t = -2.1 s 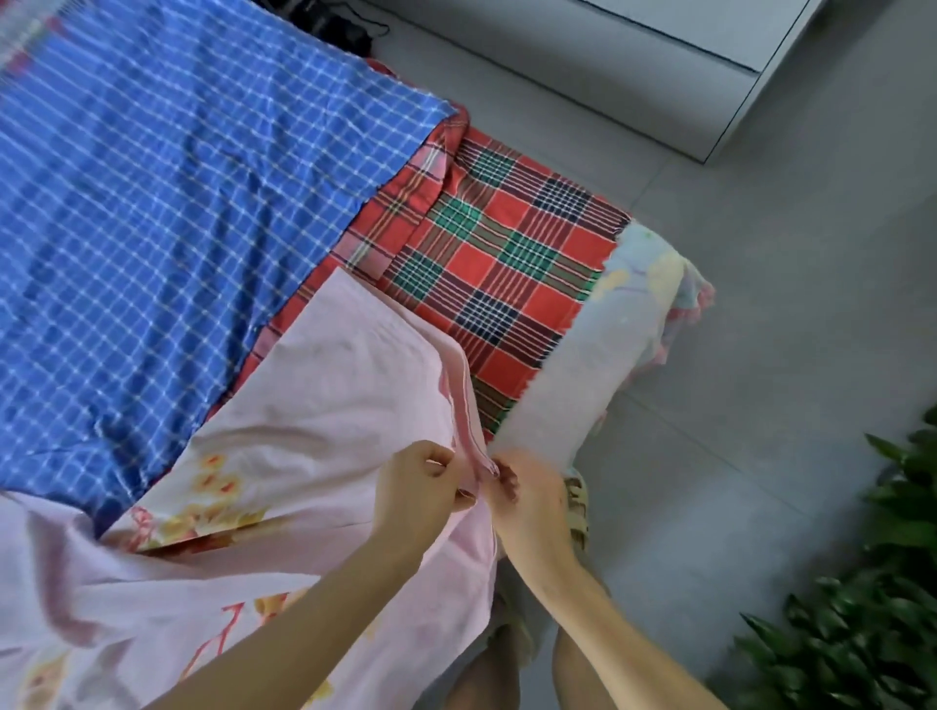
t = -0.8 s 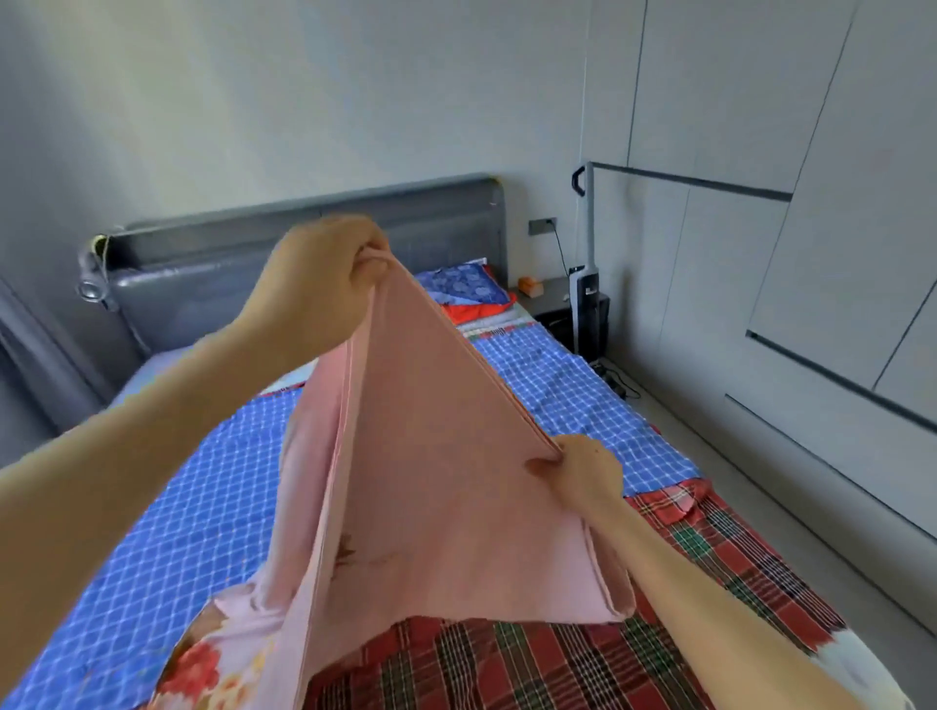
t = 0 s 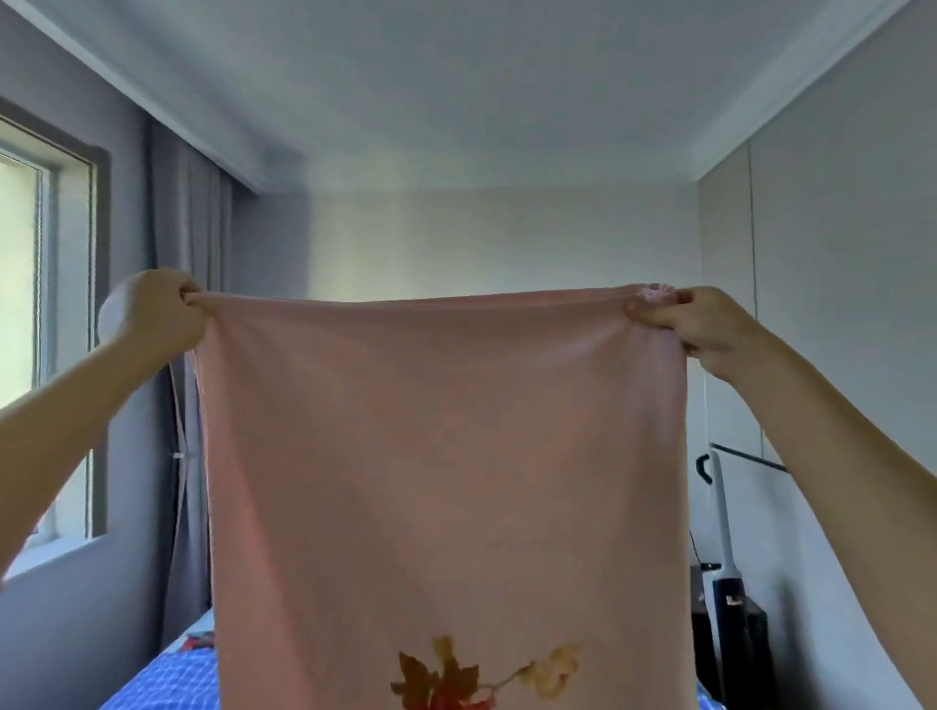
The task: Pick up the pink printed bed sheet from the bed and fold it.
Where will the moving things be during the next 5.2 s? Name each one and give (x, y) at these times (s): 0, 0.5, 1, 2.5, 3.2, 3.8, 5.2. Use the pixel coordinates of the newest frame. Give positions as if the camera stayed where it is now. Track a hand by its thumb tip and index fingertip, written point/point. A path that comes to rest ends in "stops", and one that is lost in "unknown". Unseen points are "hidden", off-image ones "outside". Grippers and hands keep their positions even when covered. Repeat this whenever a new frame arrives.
pink floral bed sheet: (447, 520) (459, 500) (433, 456) hidden outside outside outside
left hand: (203, 290)/(211, 316) (304, 442)/(304, 453) (286, 299)/(290, 295) unknown
right hand: (611, 302)/(628, 307) (585, 435)/(604, 431) (569, 294)/(566, 301) unknown

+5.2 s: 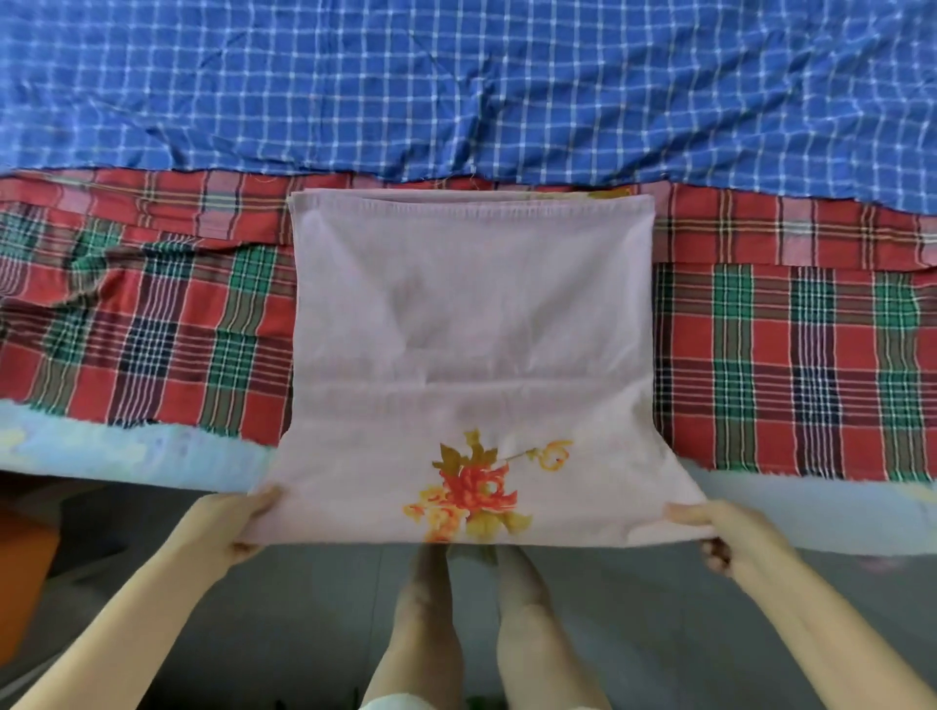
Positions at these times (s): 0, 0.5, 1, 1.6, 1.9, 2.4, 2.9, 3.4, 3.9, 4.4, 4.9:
pink floral bed sheet: (471, 373) (475, 303) (476, 302) (466, 302) (481, 297) (426, 290) (447, 315) (427, 317) (419, 325) (409, 317) (398, 285)
left hand: (286, 484)/(275, 492) (276, 250)/(289, 236) (309, 178)/(295, 194) (488, 303)/(479, 274) (464, 311)/(466, 288) (411, 266)/(424, 271) (442, 168)/(453, 161) (467, 189)/(479, 177) (449, 177)/(444, 175) (467, 244)/(473, 213) (299, 275)/(320, 279)
right hand: (659, 519)/(678, 526) (676, 255)/(687, 234) (651, 170)/(672, 176) (639, 313)/(654, 308) (612, 283)/(615, 248) (427, 291)/(450, 245) (500, 281)/(530, 259) (502, 285)/(529, 261) (501, 286)/(530, 260) (500, 283)/(529, 276) (339, 311)/(364, 232)

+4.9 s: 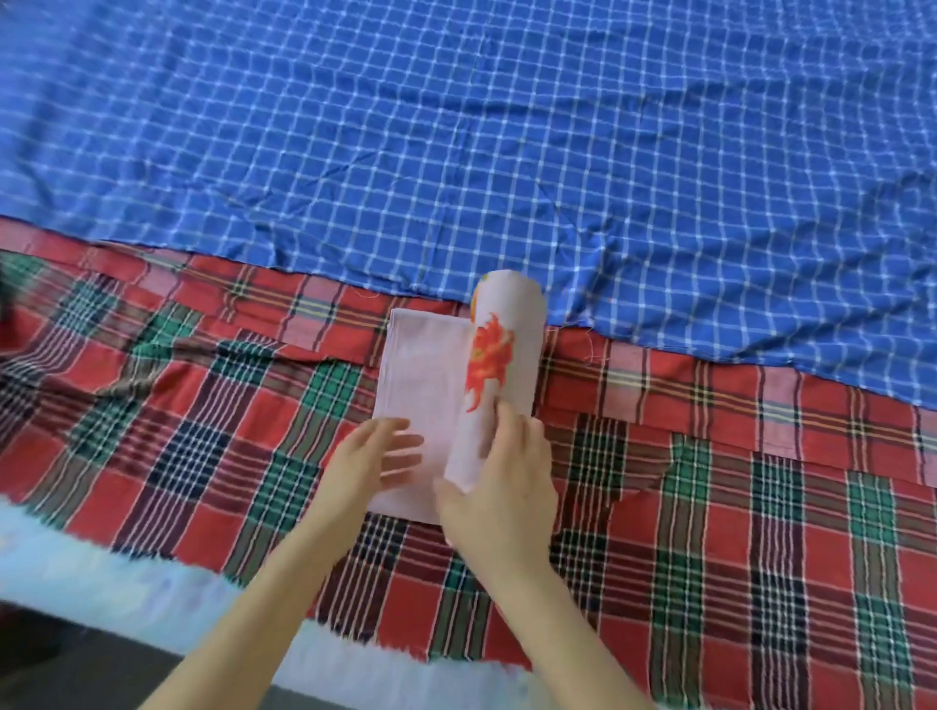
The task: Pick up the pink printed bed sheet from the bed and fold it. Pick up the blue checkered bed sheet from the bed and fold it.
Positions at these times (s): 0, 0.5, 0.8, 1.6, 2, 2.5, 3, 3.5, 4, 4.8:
pink floral bed sheet: (457, 403) (444, 409) (435, 412) (269, 455) outside outside outside stops
blue checkered bed sheet: (505, 154) (505, 154) (505, 154) (505, 154) (505, 154) (505, 154) (505, 154) (505, 154) outside outside
left hand: (393, 417)/(414, 422) (367, 463)/(361, 462) (335, 470)/(343, 516) outside outside outside outside outside outside outside
right hand: (443, 481)/(492, 394) (413, 465)/(470, 442) (409, 478)/(438, 489) (277, 465)/(346, 422) outside outside outside outside outside outside

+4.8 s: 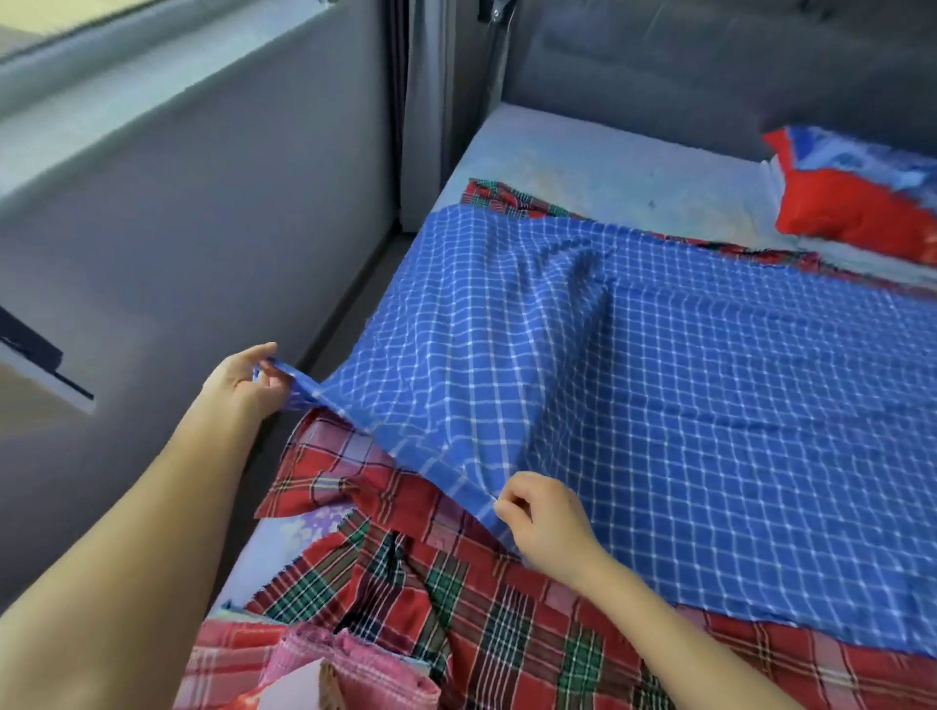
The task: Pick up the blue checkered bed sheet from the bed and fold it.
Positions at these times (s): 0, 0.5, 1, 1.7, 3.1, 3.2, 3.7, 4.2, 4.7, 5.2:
blue checkered bed sheet: (644, 403) (812, 462) outside outside outside outside outside hidden hidden hidden
left hand: (280, 353)/(263, 362) (318, 269)/(326, 266) outside outside outside outside outside unknown
right hand: (498, 496)/(513, 521) (571, 574)/(582, 609) outside outside outside outside outside unknown

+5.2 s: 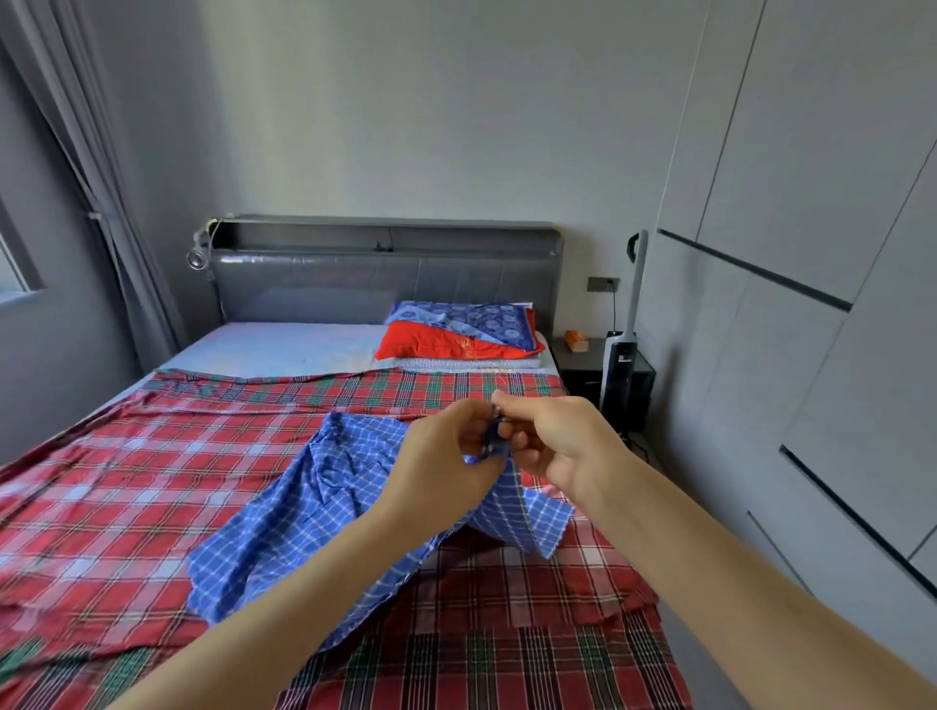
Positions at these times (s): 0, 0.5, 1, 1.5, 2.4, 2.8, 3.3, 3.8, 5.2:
blue checkered bed sheet: (344, 505) (389, 518) (418, 456) (465, 400) (410, 553) (431, 559) (466, 495) (485, 509) (420, 553)
left hand: (493, 452)/(504, 426) (482, 419)/(495, 406) (365, 360)/(354, 347) (262, 395)/(267, 394) (408, 393)/(381, 413) (364, 423)/(365, 440) (269, 381)/(277, 385) (393, 448)/(379, 471) (100, 594)/(114, 598)
right hand: (486, 398)/(493, 415) (471, 445)/(469, 429) (389, 262)/(400, 268) (499, 71)/(507, 78) (398, 449)/(382, 385) (382, 370)/(394, 388) (411, 287)/(420, 308) (403, 278)/(413, 298) (434, 385)/(455, 413)

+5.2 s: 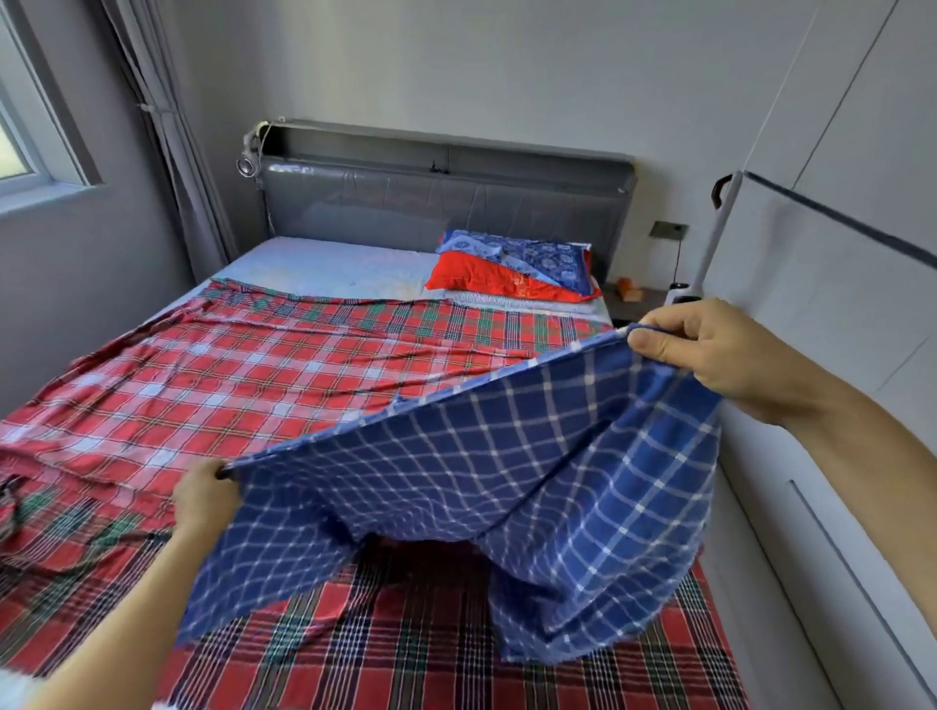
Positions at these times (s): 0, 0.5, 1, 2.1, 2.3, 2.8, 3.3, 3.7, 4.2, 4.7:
blue checkered bed sheet: (476, 483) (400, 450) (337, 402) (363, 223) (394, 318) (380, 509) (375, 562) (375, 562) (439, 553) (419, 610)
right hand: (623, 331)/(616, 362) (650, 465)/(674, 469) (642, 277)/(670, 293) (612, 138)/(591, 126) (593, 357)/(567, 325) (560, 689)/(545, 677) outside outside (589, 701)/(609, 707) outside

